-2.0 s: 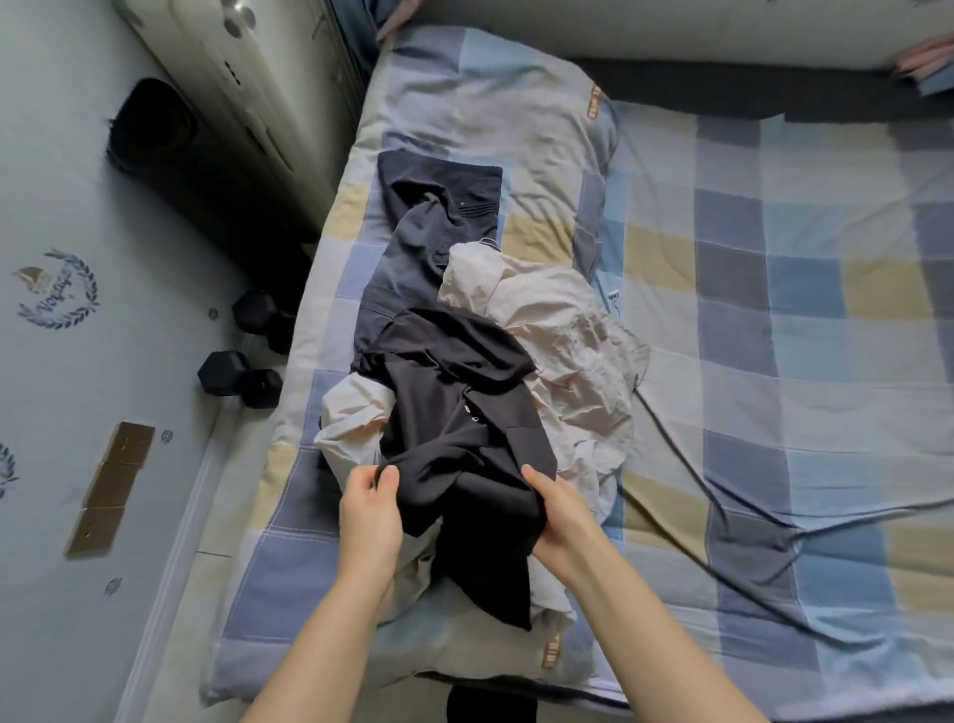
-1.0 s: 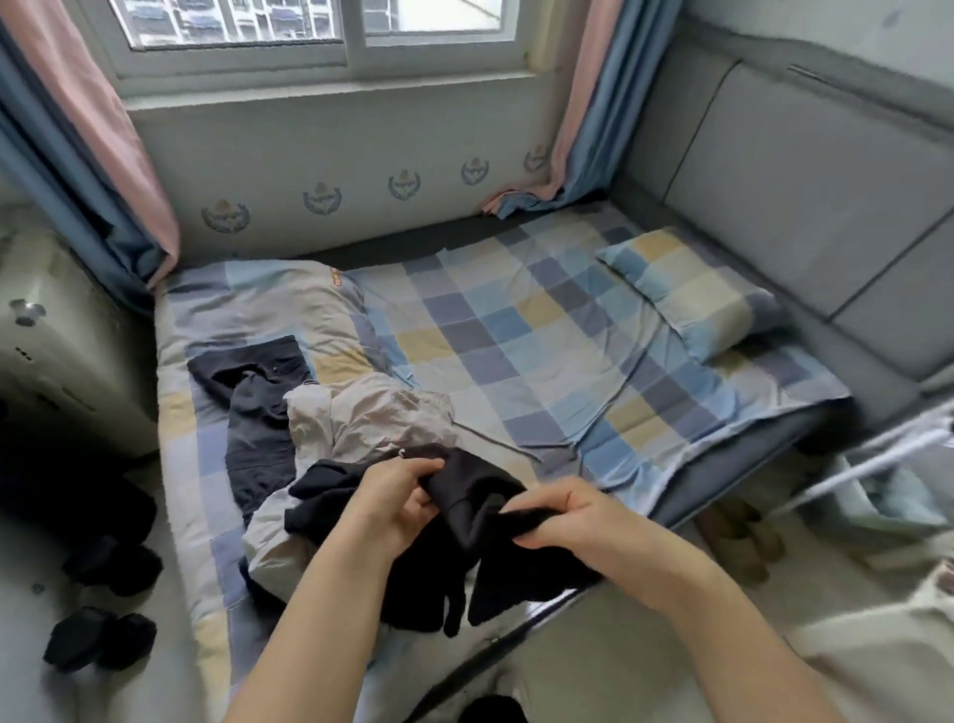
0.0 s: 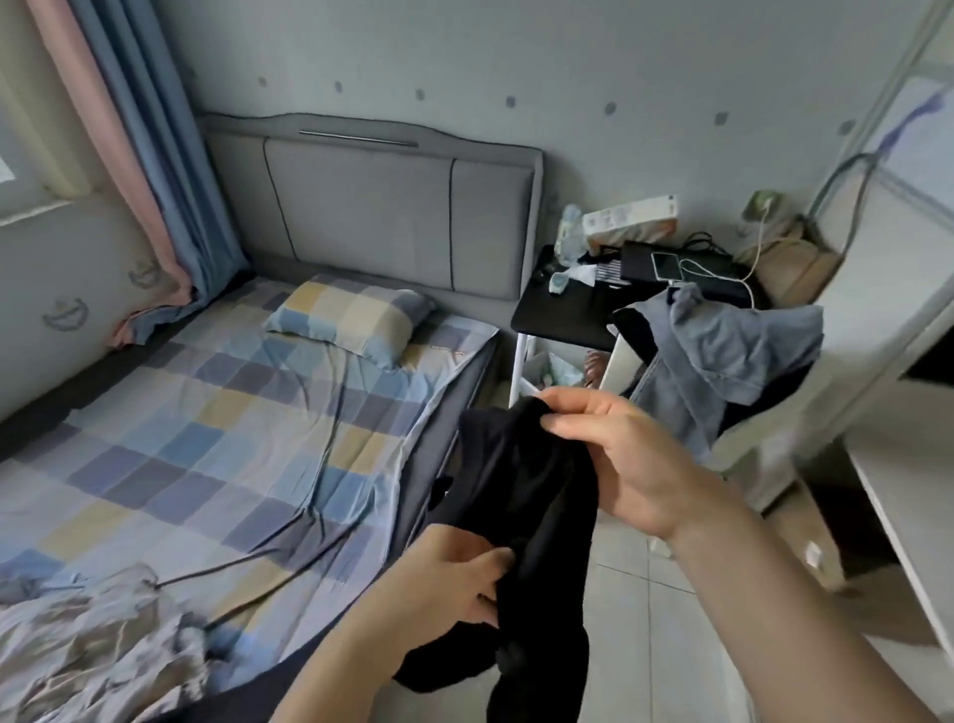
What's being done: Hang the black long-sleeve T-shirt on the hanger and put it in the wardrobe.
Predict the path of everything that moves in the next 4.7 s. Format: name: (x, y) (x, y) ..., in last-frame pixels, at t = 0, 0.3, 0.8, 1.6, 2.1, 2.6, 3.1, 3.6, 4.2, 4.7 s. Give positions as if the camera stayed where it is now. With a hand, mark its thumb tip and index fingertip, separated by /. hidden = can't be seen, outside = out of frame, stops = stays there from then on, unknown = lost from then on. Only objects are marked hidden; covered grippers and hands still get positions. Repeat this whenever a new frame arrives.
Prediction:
black long-sleeve T-shirt: (522, 552) (726, 543) (902, 519) (937, 392) outside outside outside outside outside outside
left hand: (505, 554)/(489, 601) (618, 462)/(597, 461) (703, 474)/(725, 479) (942, 317)/(943, 312) outside outside outside outside outside outside
right hand: (534, 423)/(514, 416) (801, 409)/(806, 411) outside outside outside outside outside outside outside outside

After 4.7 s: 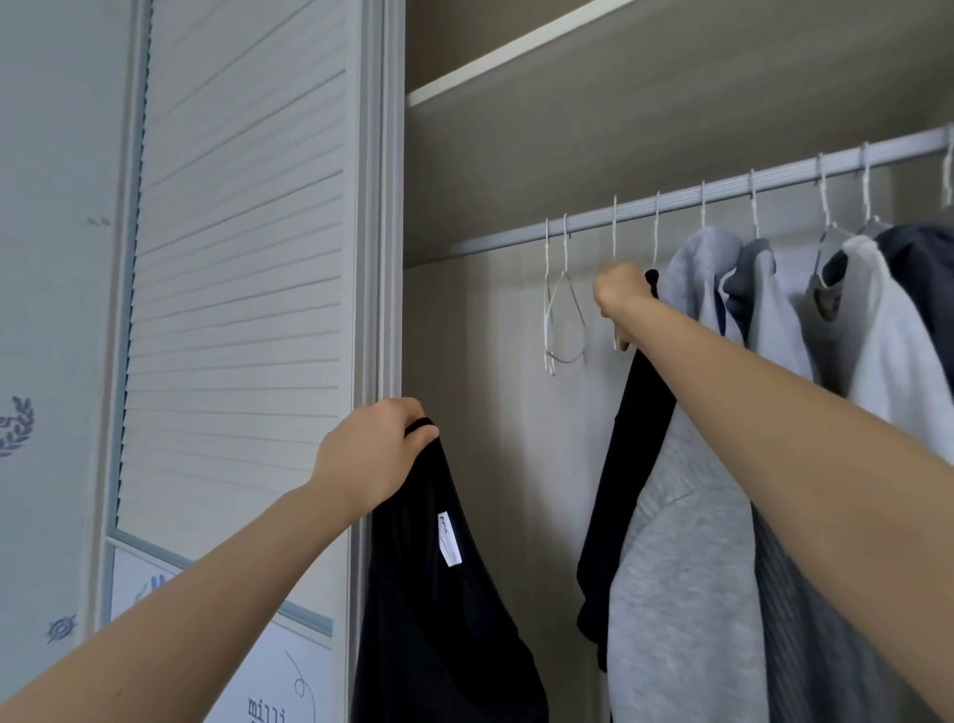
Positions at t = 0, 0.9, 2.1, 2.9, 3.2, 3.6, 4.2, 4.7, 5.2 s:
black long-sleeve T-shirt: (440, 611) outside outside outside outside outside outside outside outside
white wire hanger: (617, 303) (630, 601) (677, 605) (632, 575) (538, 574) (473, 595) (421, 535) (476, 484) (555, 316)
left hand: (429, 418)/(423, 434) (420, 494)/(407, 512) (543, 454)/(521, 474) (506, 442)/(507, 469) (425, 447)/(432, 477) (392, 555)/(383, 570) (305, 553)/(304, 589) (422, 514)/(416, 570) (575, 514)/(580, 432)
right hand: (582, 301)/(586, 310) (731, 546)/(714, 600) outside outside outside (675, 696)/outside (672, 643)/(663, 637) (802, 576)/(709, 619) (643, 316)/(598, 349)

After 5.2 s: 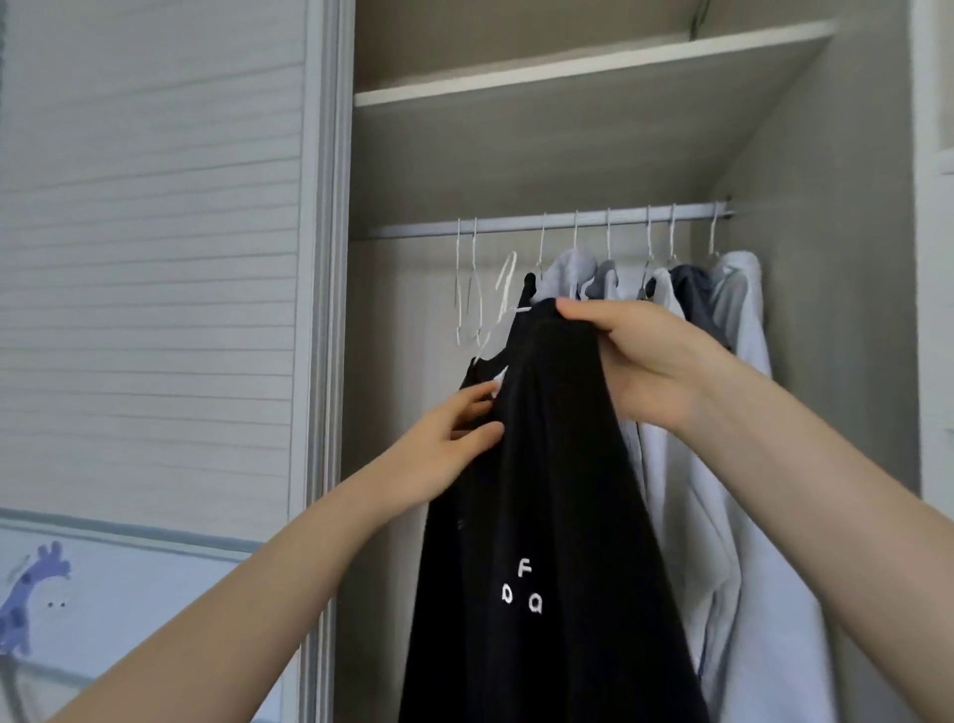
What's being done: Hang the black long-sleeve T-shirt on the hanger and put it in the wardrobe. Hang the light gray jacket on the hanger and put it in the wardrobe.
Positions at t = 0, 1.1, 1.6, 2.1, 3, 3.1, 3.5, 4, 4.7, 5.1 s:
black long-sleeve T-shirt: (544, 537) (477, 392) (480, 408) (461, 468) (535, 496) stops
white wire hanger: (504, 306) (521, 217) (519, 257) (517, 272) hidden hidden hidden hidden hidden hidden
left hand: (500, 425)/(500, 379) (436, 407)/(454, 391) (445, 430)/(462, 417) (429, 480)/(445, 417) outside outside unknown
right hand: (548, 309)/(522, 326) (465, 256)/(473, 245) (514, 286)/(507, 297) (482, 368)/(491, 346) outside outside unknown

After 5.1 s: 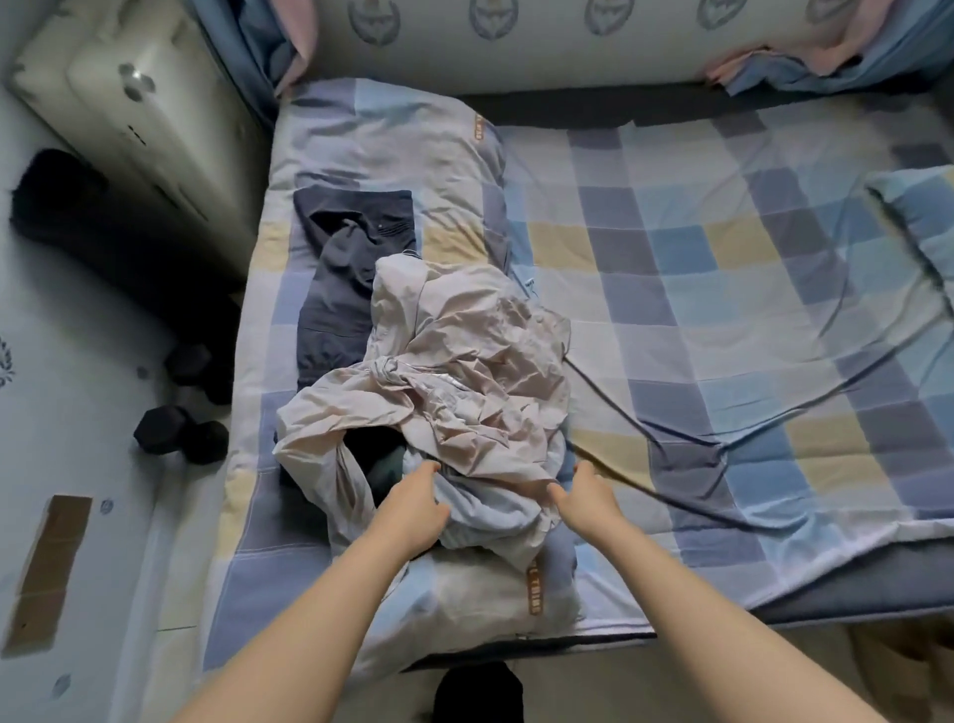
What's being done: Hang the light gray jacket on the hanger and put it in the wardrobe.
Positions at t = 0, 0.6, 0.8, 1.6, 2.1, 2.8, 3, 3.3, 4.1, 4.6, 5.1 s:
light gray jacket: (455, 388) (457, 383) (462, 389) (581, 302) (863, 462) hidden hidden hidden hidden hidden hidden
left hand: (440, 501)/(435, 463) (474, 403)/(463, 418) (459, 378)/(440, 358) unknown
right hand: (552, 483)/(577, 474) (510, 448)/(500, 458) (527, 441)/(524, 463) outside unknown

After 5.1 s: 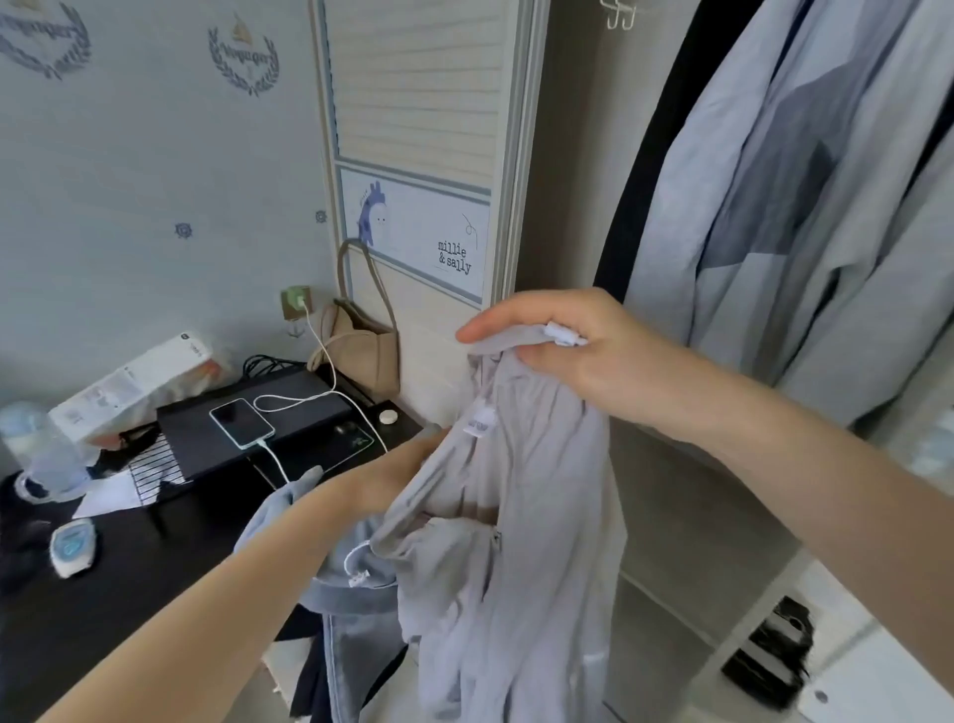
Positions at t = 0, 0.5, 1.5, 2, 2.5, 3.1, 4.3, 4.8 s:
light gray jacket: (514, 537) (503, 488) (571, 281) (547, 201) (525, 169) (525, 179) (528, 181) (535, 188)
white wire hanger: (628, 12) (628, 12) (628, 12) (628, 12) (628, 12) outside outside outside
left hand: (448, 458)/(469, 447) (453, 463)/(442, 463) (520, 160)/(522, 181) (532, 64)/(536, 80) (543, 60)/(538, 75) (542, 58)/(535, 76) (541, 59)/(532, 76) (550, 74)/(544, 93)
right hand: (520, 348)/(460, 339) (536, 324)/(494, 287) (637, 231)/(654, 238) (592, 123)/(597, 122) outside outside outside outside

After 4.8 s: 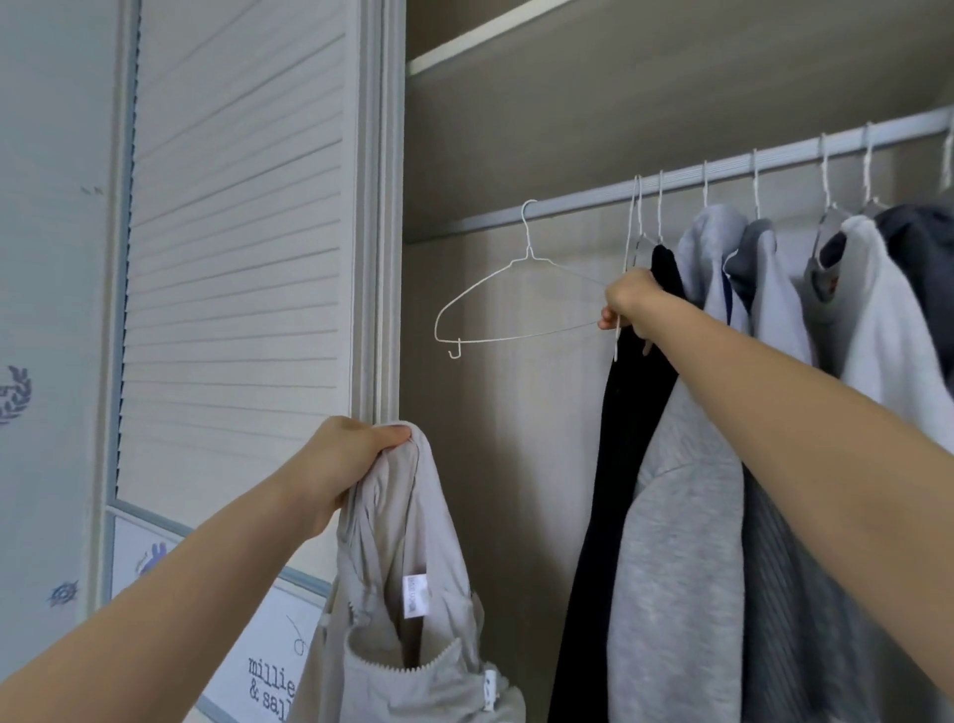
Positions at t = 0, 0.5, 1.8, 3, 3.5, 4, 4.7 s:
light gray jacket: (402, 611) (417, 595) (477, 649) (516, 643) (502, 662) (529, 713) outside
white wire hanger: (626, 291) (620, 269) (652, 519) (625, 493) (608, 500) (596, 554) (550, 492)
left hand: (408, 430)/(402, 451) (424, 435)/(418, 456) (492, 449)/(489, 464) (535, 410)/(509, 432) (515, 424)/(491, 438) (525, 518)/(496, 525) (496, 493)/(472, 509)
right hand: (619, 295)/(609, 296) (633, 281)/(618, 287) (838, 513)/(854, 537) (784, 532)/(762, 518) outside (765, 642)/(699, 614) (652, 560)/(640, 569)

